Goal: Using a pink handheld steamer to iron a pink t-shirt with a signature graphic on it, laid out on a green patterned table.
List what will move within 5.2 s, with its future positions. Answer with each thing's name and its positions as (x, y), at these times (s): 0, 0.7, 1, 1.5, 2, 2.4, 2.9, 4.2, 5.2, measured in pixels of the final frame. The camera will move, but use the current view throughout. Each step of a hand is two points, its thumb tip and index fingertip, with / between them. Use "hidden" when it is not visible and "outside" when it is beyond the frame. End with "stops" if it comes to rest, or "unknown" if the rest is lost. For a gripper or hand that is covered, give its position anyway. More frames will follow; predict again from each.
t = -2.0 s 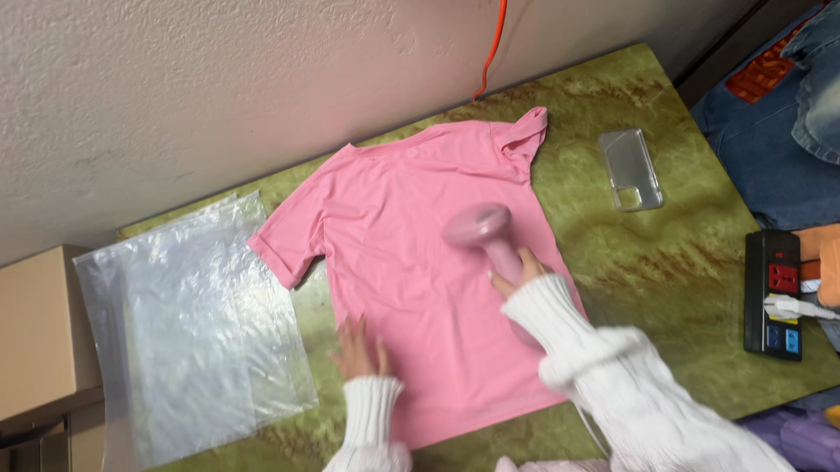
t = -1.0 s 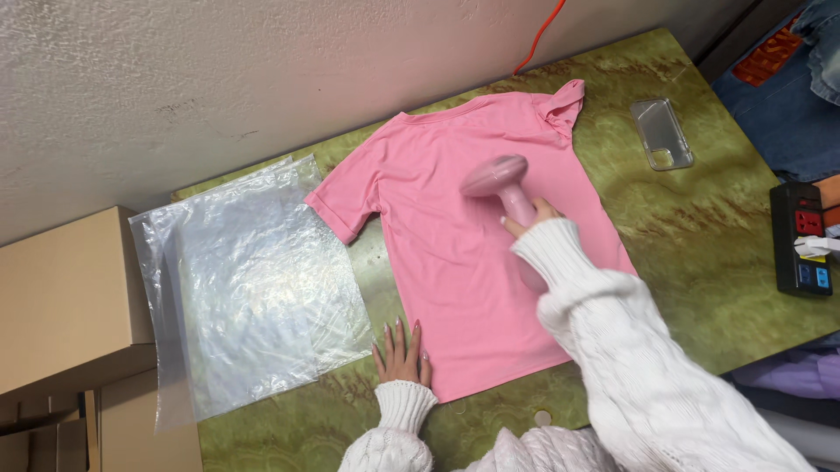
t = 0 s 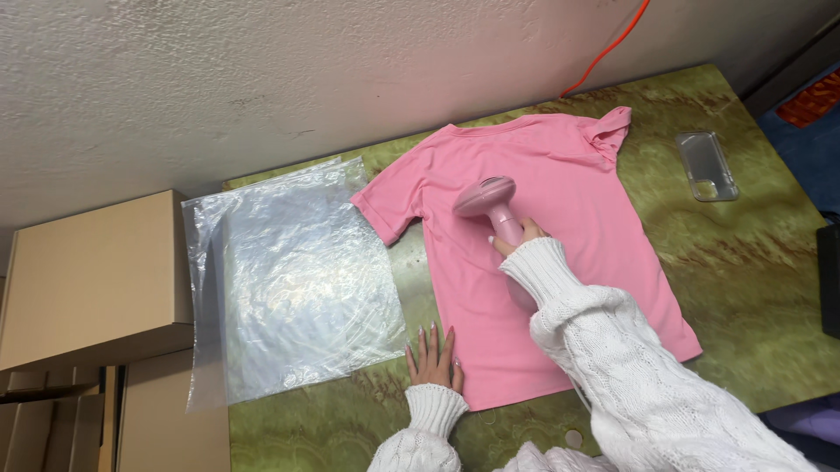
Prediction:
pink handheld steamer: (505, 226) (515, 321) (481, 263) (526, 373) (480, 278) (545, 381) (485, 285) (571, 364) (648, 398)
right hand: (494, 242)/(522, 233) (509, 341)/(533, 315) (473, 282)/(499, 261) (525, 396)/(544, 373) (473, 299)/(494, 282) (548, 410)/(559, 386) (479, 307)/(502, 286) (567, 387)/(588, 373) (645, 424)/(658, 410)

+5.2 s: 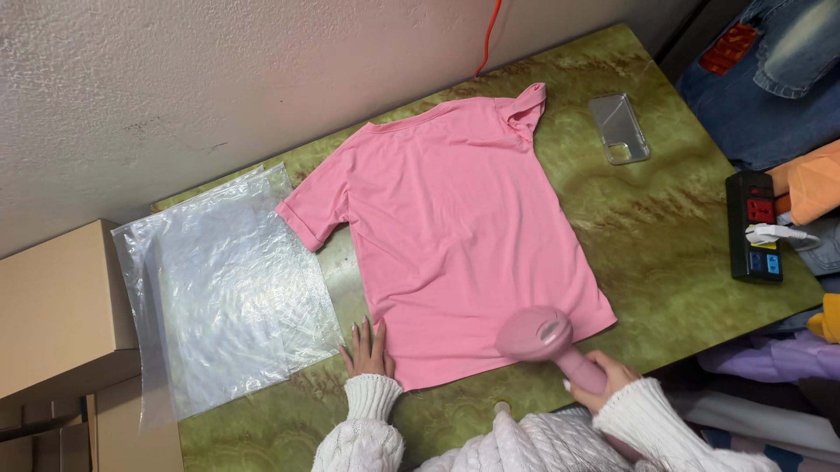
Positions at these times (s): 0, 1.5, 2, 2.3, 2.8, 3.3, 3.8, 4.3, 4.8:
pink handheld steamer: (570, 361) (488, 222) (470, 208) (482, 218) (466, 219) (514, 257) (496, 188) (582, 313) (543, 200)
left hand: (381, 355)/(381, 323) (461, 344)/(452, 311) (463, 345)/(454, 312) (464, 346)/(454, 312) (464, 346)/(454, 313) (465, 348)/(454, 315) stops
right hand: (566, 385)/(580, 371) (486, 241)/(505, 228) (466, 225)/(487, 210) (478, 237)/(501, 219) (463, 237)/(484, 220) (511, 273)/(531, 252) (490, 207)/(513, 194) (580, 334)/(595, 324) (535, 220)/(561, 214)

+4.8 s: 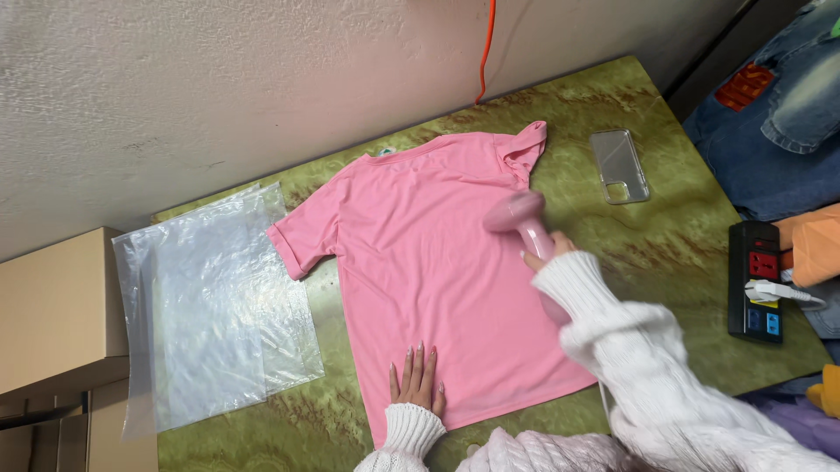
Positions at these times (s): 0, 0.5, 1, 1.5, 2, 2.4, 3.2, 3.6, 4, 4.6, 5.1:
pink handheld steamer: (534, 237) (593, 372) (489, 240) (573, 359) (464, 247) (494, 382) (452, 341) (416, 299) (436, 366) (415, 322) (550, 391)
left hand: (439, 384)/(433, 349) (441, 385)/(434, 351) (444, 384)/(434, 349) (448, 379)/(429, 343) (379, 357)/(369, 326) (377, 365)/(366, 333) (374, 366)/(366, 335) (372, 366)/(365, 335) stops
right hand: (525, 258)/(553, 252) (590, 399)/(606, 384) (482, 262)/(509, 243) (573, 386)/(585, 363) (457, 268)/(484, 248) (489, 403)/(510, 386) (445, 356)/(471, 346) (411, 319)/(438, 304) (432, 391)/(456, 369) (414, 350)/(439, 332) (543, 419)/(564, 408)

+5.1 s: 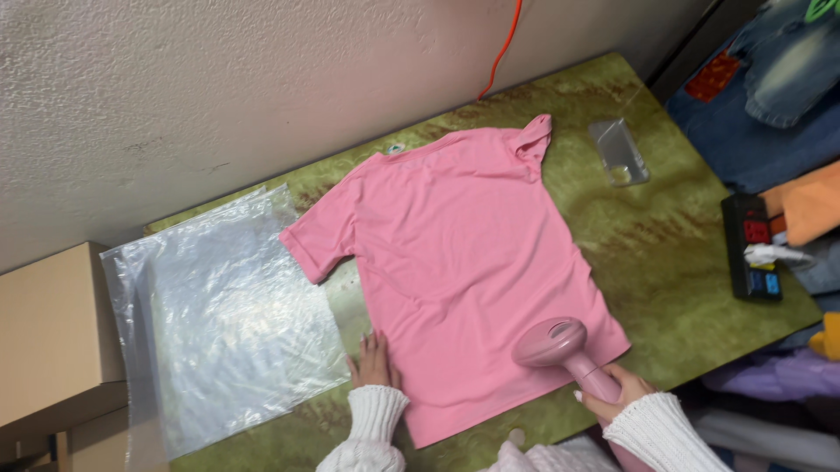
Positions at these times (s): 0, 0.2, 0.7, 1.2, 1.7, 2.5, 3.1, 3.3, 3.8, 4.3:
pink handheld steamer: (581, 368) (617, 317) (650, 263) (631, 265) (634, 262) (716, 248) stops
pink t-shirt: (466, 273) (466, 273) (466, 273) (452, 259) (444, 298) (454, 316) (458, 388) (467, 434) outside outside
left hand: (389, 364)/(381, 332) (421, 338)/(409, 319) (561, 231)/(553, 228) (530, 158)/(511, 157) (383, 286)/(371, 284) (366, 266)/(349, 273) (413, 344)/(429, 323) (407, 434)/(425, 405) outside outside
right hand: (580, 395)/(596, 383) (616, 333)/(635, 324) (662, 262)/(677, 267) (650, 259)/(670, 254) (667, 250)/(698, 225) (543, 312)/(520, 287) (434, 352)/(410, 311) (475, 356)/(458, 320) (625, 331)/(601, 335) (780, 405)/(803, 384)

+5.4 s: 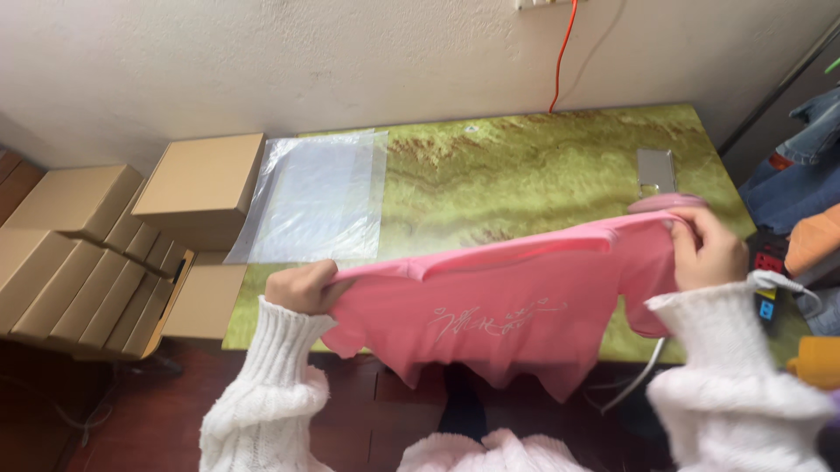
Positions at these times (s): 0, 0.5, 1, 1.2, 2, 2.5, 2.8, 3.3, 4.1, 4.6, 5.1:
pink t-shirt: (492, 315) (488, 293) (487, 276) (488, 274) (477, 262) (477, 262) (477, 262) (479, 265) (478, 267) (477, 252) (474, 237)
left hand: (354, 276)/(321, 291) (358, 200)/(331, 213) (414, 186)/(400, 194) (409, 180)/(394, 189) (448, 195)/(437, 175) (442, 193)/(429, 175) (459, 212)/(447, 186) (461, 223)/(452, 199) (390, 206)/(379, 191) (358, 188)/(346, 194) (446, 193)/(435, 174)
right hand: (677, 221)/(672, 216) (625, 177)/(645, 194) (553, 173)/(568, 175) (552, 170)/(572, 174) (486, 200)/(501, 183) (505, 189)/(523, 174) (503, 205)/(522, 187) (555, 189)/(569, 178) (498, 189)/(512, 170) stops

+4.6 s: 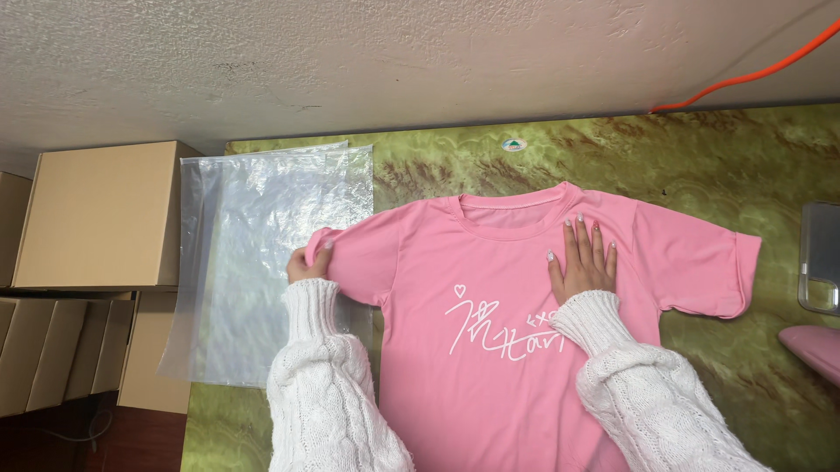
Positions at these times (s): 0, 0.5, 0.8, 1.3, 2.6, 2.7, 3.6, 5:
left hand: (335, 245)/(319, 249) (468, 262)/(451, 226) (457, 244)/(435, 212) (472, 259)/(451, 225) (545, 384)/(535, 336) (544, 384)/(535, 335) (450, 372)/(423, 336) (454, 368)/(422, 330)
right hand: (551, 254)/(567, 223) (550, 253)/(568, 221) (551, 251)/(573, 219) (544, 271)/(568, 238) (641, 394)/(661, 385) (650, 399)/(657, 397) (571, 364)/(596, 330) (639, 345)/(661, 330)

